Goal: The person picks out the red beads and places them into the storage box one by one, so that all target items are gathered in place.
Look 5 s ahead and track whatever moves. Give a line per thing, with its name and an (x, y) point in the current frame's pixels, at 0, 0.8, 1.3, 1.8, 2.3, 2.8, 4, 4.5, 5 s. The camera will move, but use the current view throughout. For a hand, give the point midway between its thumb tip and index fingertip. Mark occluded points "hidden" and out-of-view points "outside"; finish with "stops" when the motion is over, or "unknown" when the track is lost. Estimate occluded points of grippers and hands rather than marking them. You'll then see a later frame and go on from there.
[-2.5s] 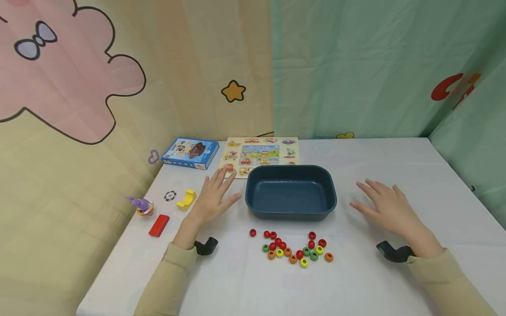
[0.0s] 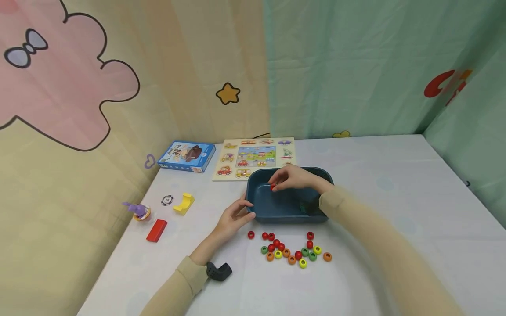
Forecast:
red bead: (310, 235) (310, 235) (310, 235) (310, 235) (309, 234) (316, 236) (277, 193) stops
right hand: (271, 187) (275, 183) (318, 230) (312, 236) (310, 237) (315, 237) (275, 193) (298, 209) (308, 244)

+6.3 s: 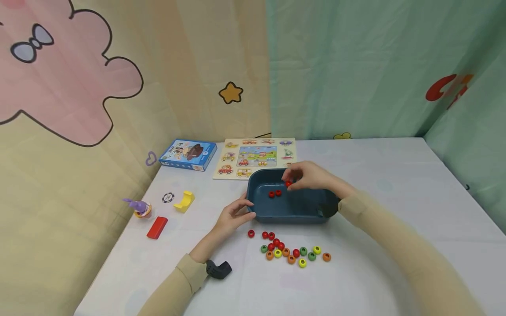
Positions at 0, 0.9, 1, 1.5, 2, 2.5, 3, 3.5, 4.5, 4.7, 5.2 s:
red bead: (289, 183) (284, 193) stops
red bead: (296, 253) (296, 253) (296, 253) (296, 251) (296, 247) (292, 180) (291, 193) stops
red bead: (281, 246) (281, 246) (281, 246) (281, 246) (281, 246) (281, 246) (281, 246) (281, 246) (280, 246) (280, 246) (295, 205)
right hand: (285, 187) (286, 187) (291, 206) (293, 251) (293, 252) (292, 184) (288, 192) (290, 184) (277, 249) (277, 248) (294, 208)

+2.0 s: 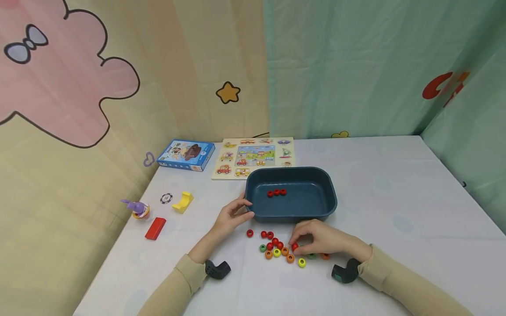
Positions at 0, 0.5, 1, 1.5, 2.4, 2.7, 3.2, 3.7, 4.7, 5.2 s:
red bead: (295, 247) (290, 179) (289, 192) stops
red bead: (280, 245) (280, 245) (280, 245) (280, 245) (279, 245) (279, 245) (294, 205) (298, 183) (296, 191) (295, 192)
right hand: (292, 251) (290, 183) (287, 191) (289, 183) (276, 248) (276, 248) (293, 207) (295, 185) (293, 189) (278, 224)

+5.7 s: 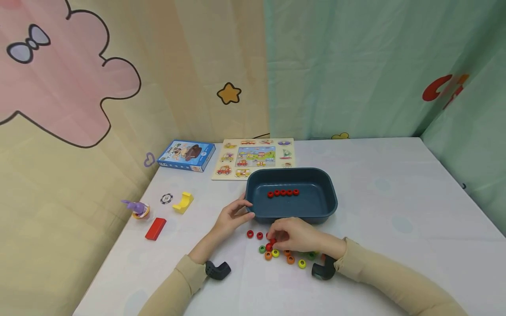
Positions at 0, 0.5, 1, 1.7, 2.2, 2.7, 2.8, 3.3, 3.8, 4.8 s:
red bead: (273, 241) (275, 241) (279, 186) (270, 197) (270, 201) stops
red bead: (268, 235) (268, 235) (268, 235) (268, 235) (268, 235) (268, 235) (268, 235) (269, 236) (277, 239) (279, 197)
right hand: (269, 246) (271, 245) (277, 189) (265, 198) (264, 189) (271, 232) (269, 238) (266, 242) (271, 246) (274, 198)

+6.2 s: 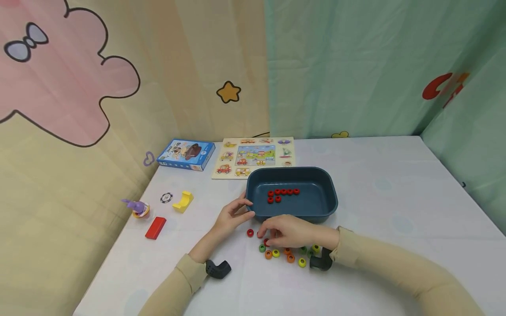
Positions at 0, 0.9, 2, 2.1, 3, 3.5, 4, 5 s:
red bead: (266, 241) (267, 229) (286, 195) stops
red bead: (259, 234) (259, 234) (259, 234) (259, 234) (259, 234) (260, 235) (260, 234) (288, 189)
right hand: (262, 242) (264, 233) (282, 194) (282, 196) (273, 204) (256, 240) (257, 238) (286, 191)

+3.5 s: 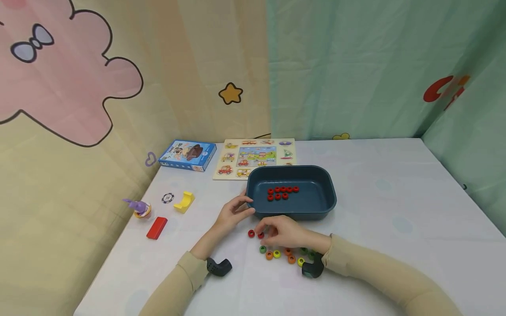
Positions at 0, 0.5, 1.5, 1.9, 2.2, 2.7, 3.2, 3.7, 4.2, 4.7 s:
red bead: (261, 235) (261, 235) (289, 190) (291, 195) stops
red bead: (251, 233) (251, 233) (251, 233) (251, 233) (251, 233) (251, 233) (251, 235) (270, 201) (293, 188) (295, 193)
right hand: (257, 240) (258, 238) (287, 192) (287, 193) (289, 188) (252, 237) (248, 238) (268, 204) (289, 190) (292, 192)

